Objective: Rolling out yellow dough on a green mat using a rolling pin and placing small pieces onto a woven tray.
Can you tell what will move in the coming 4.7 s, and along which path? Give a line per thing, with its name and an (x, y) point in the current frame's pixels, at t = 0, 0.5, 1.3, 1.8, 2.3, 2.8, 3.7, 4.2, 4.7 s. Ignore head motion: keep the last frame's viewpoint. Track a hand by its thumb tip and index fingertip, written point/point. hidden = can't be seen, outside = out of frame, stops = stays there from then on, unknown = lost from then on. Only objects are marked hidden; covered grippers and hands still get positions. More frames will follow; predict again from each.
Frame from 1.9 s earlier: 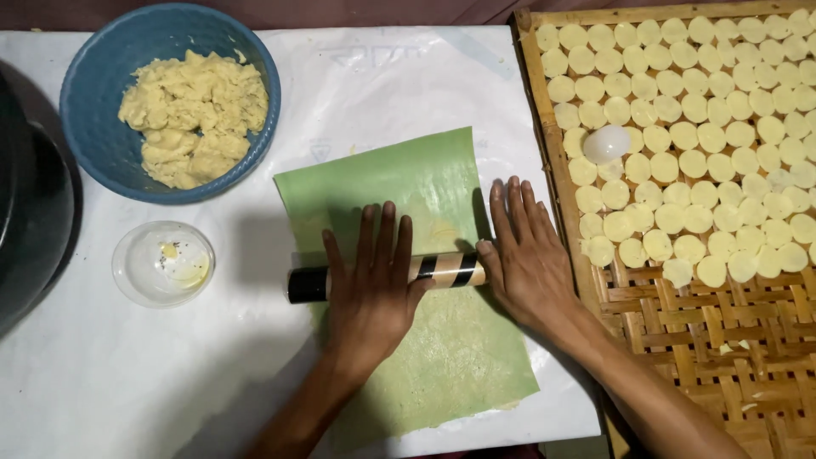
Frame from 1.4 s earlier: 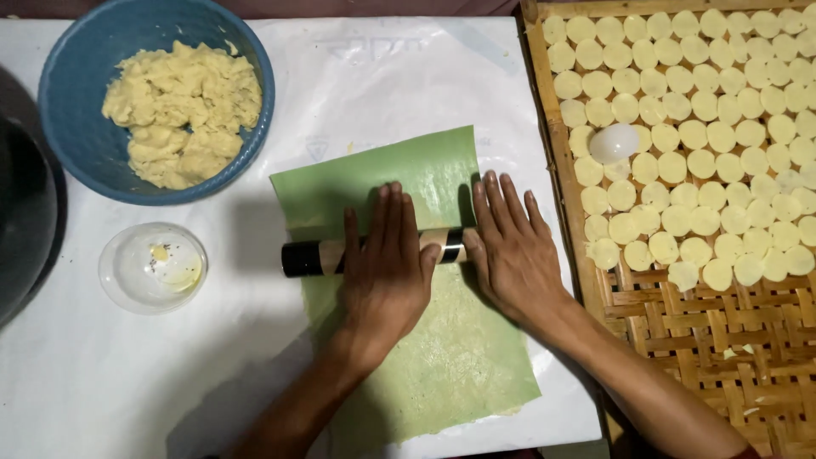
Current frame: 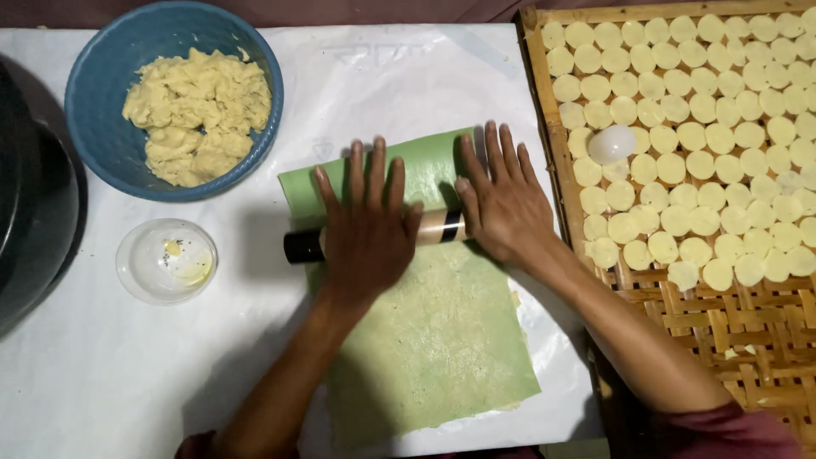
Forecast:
wooden rolling pin with black stripes: (411, 231) (410, 252) (406, 217) (411, 237) (396, 211) (410, 209) (426, 208) (430, 208) (430, 197)
left hand: (422, 202)/(401, 159) (432, 255)/(401, 206) (425, 188)/(389, 140) (446, 240)/(391, 185) (414, 177)/(369, 121) (408, 188)/(378, 133) (411, 183)/(381, 127) (413, 183)/(383, 126) (417, 174)/(388, 121)
right hand: (456, 182)/(464, 138) (459, 243)/(477, 189) (447, 166)/(466, 117) (454, 217)/(481, 156) (435, 159)/(458, 109) (255, 117)/(245, 89) (225, 116)/(230, 112) stops

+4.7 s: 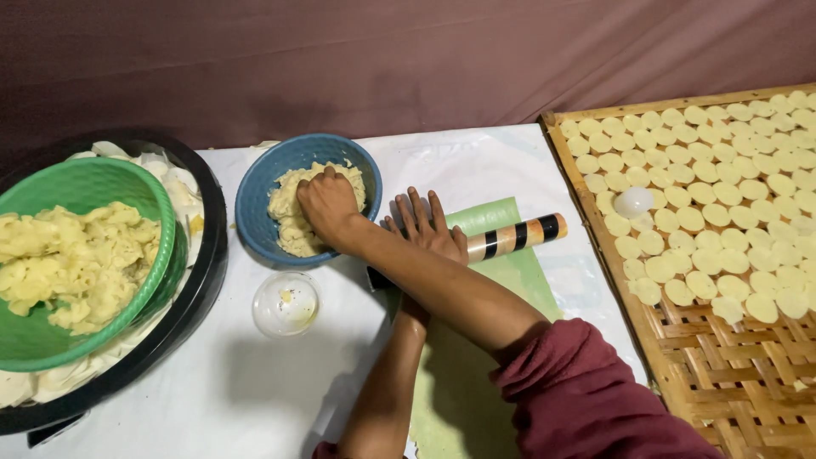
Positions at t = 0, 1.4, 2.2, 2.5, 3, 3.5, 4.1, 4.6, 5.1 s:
wooden rolling pin with black stripes: (468, 250) (450, 248) (459, 267) (462, 275) (458, 305) (451, 300) (447, 274) (458, 308) (457, 294)
left hand: (455, 232)/(430, 192) (452, 227)/(427, 205) (467, 288)/(464, 251) (467, 294)/(468, 259) (468, 325)/(477, 289) (471, 302)/(469, 268) (458, 291)/(450, 256) (464, 321)/(469, 289) (471, 288)/(454, 253)
right hand: (312, 197)/(315, 195) (523, 289)/(522, 269) (556, 336)/(548, 290) (554, 333)/(545, 291) (530, 296)/(528, 269) (506, 276)/(509, 246) (503, 206)/(509, 189) (504, 279)/(505, 243) (498, 247)/(503, 212)

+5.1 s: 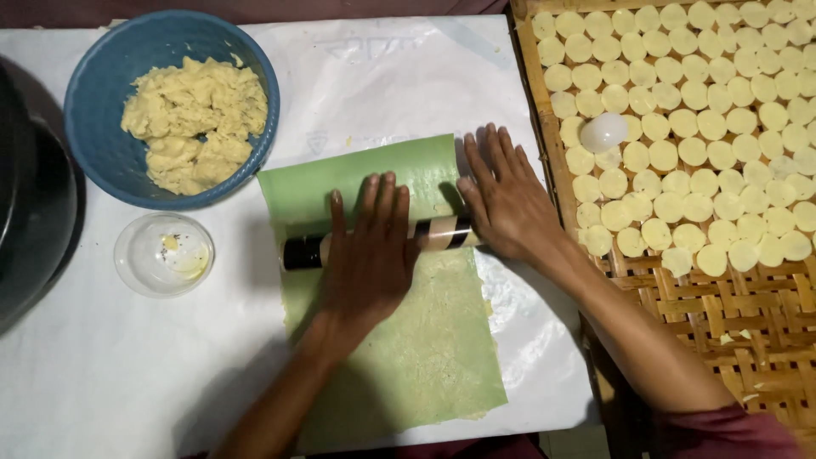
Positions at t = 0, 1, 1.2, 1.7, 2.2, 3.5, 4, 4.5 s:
wooden rolling pin with black stripes: (407, 238) (401, 216) (409, 243) (395, 193) (414, 258) (411, 206) (418, 211) (411, 200)
left hand: (423, 234)/(405, 188) (430, 185)/(404, 141) (441, 258)/(407, 202) (427, 140)/(383, 89) (448, 304)/(409, 241) (431, 177)/(392, 125) (432, 175)/(393, 128) (432, 184)/(394, 132)
right hand: (459, 182)/(470, 133) (455, 182)/(466, 128) (457, 254)/(474, 193) (447, 128)/(464, 77) (467, 290)/(483, 225) (225, 130)/(215, 98) (194, 117)/(206, 122) (215, 111)/(208, 89)

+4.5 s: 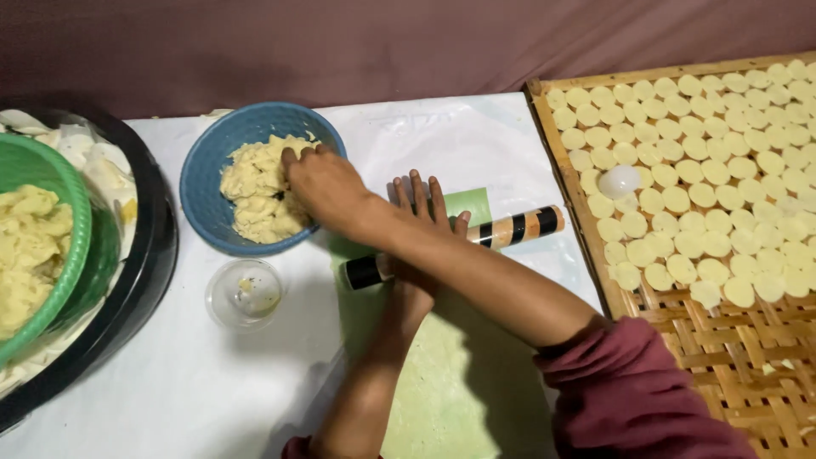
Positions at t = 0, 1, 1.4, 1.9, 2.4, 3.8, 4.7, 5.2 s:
wooden rolling pin with black stripes: (454, 245) (475, 296) (459, 280) (441, 250) (434, 227) (415, 239) (425, 297) (402, 276)
left hand: (473, 230)/(438, 189) (467, 317)/(474, 280) (458, 297)/(457, 263) (441, 267)/(446, 233) (443, 202)/(422, 171) (426, 257)/(409, 225) (443, 293)/(410, 254) (391, 235)/(355, 209)
right hand: (299, 177)/(295, 161) (484, 251)/(471, 241) (505, 240)/(491, 223) (496, 232)/(488, 202) (473, 169)/(481, 135) (494, 214)/(495, 211) (473, 240)/(459, 201) (415, 176)/(424, 133)

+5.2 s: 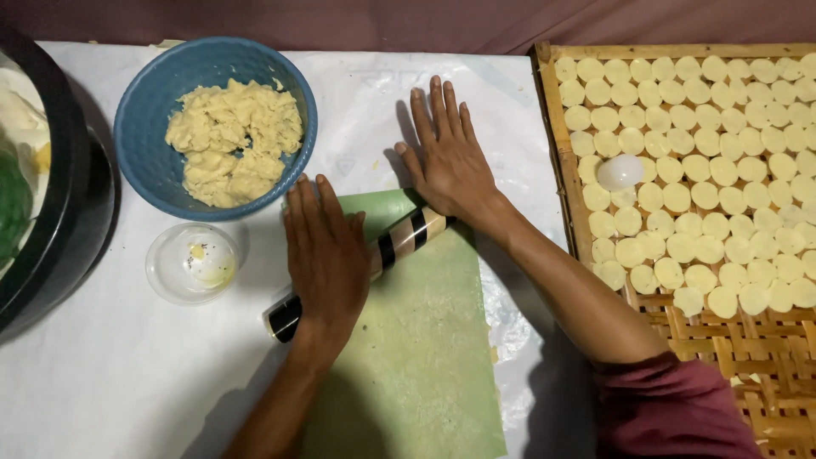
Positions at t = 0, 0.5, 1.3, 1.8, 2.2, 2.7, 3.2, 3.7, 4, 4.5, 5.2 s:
wooden rolling pin with black stripes: (370, 260) (376, 254) (397, 244) (395, 241) (398, 259) (390, 248) (394, 224) (391, 205) (398, 246) (387, 196) (378, 183)
small piece of yellow dough: (440, 191) (440, 191) (440, 191) (440, 191) (436, 191) (461, 195) hidden hidden hidden hidden hidden
left hand: (361, 213)/(319, 180) (404, 264)/(372, 227) (434, 237)/(404, 194) (435, 255)/(416, 202) (400, 272)/(423, 242) (415, 251)/(420, 217) (415, 233)/(419, 198) (425, 209)/(407, 160) (429, 283)/(420, 236) (421, 175)/(389, 137) (397, 201)/(367, 166)
right hand: (397, 145)/(413, 92) (487, 155)/(472, 119) (450, 210)/(458, 153) (454, 231)/(459, 185) (458, 210)/(445, 201) (467, 201)/(461, 194) (455, 197)/(449, 158) (448, 170)/(453, 127) (464, 239)/(468, 185) (436, 141)/(440, 107) (435, 104)/(444, 71)

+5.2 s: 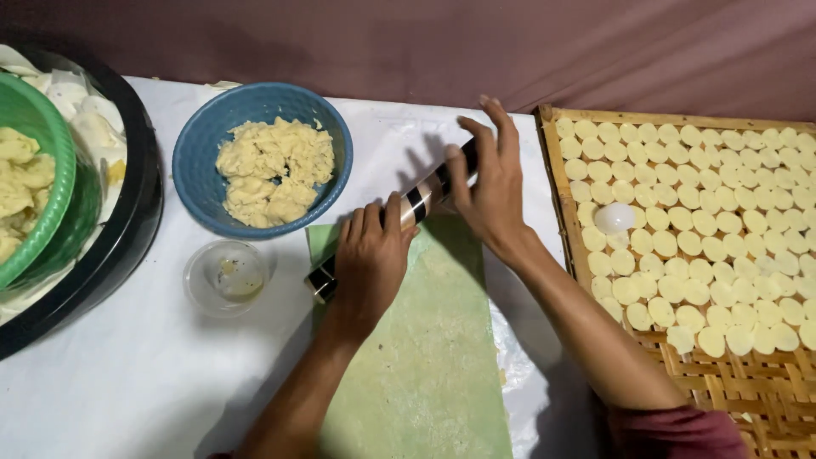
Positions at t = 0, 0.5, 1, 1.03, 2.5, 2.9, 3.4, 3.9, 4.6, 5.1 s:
wooden rolling pin with black stripes: (402, 214) (389, 242) (391, 242) (392, 242) (426, 257) (456, 291) (444, 284) (442, 282) (424, 246) (435, 287)
left hand: (418, 230)/(393, 199) (375, 273)/(378, 266) (381, 276)/(381, 248) (381, 276)/(380, 250) (440, 279)/(412, 242) (458, 309)/(464, 272) (454, 296)/(453, 259) (453, 290)/(439, 245) (440, 256)/(436, 220) (447, 254)/(418, 225)
right hand: (454, 146)/(462, 120) (298, 186)/(305, 175) (291, 172)/(291, 173) (291, 173)/(291, 173) (514, 303)/(502, 266) (542, 268)/(559, 243) (503, 253)/(502, 223) (492, 241)/(497, 202) (500, 149)/(507, 126) (482, 226)/(493, 187)

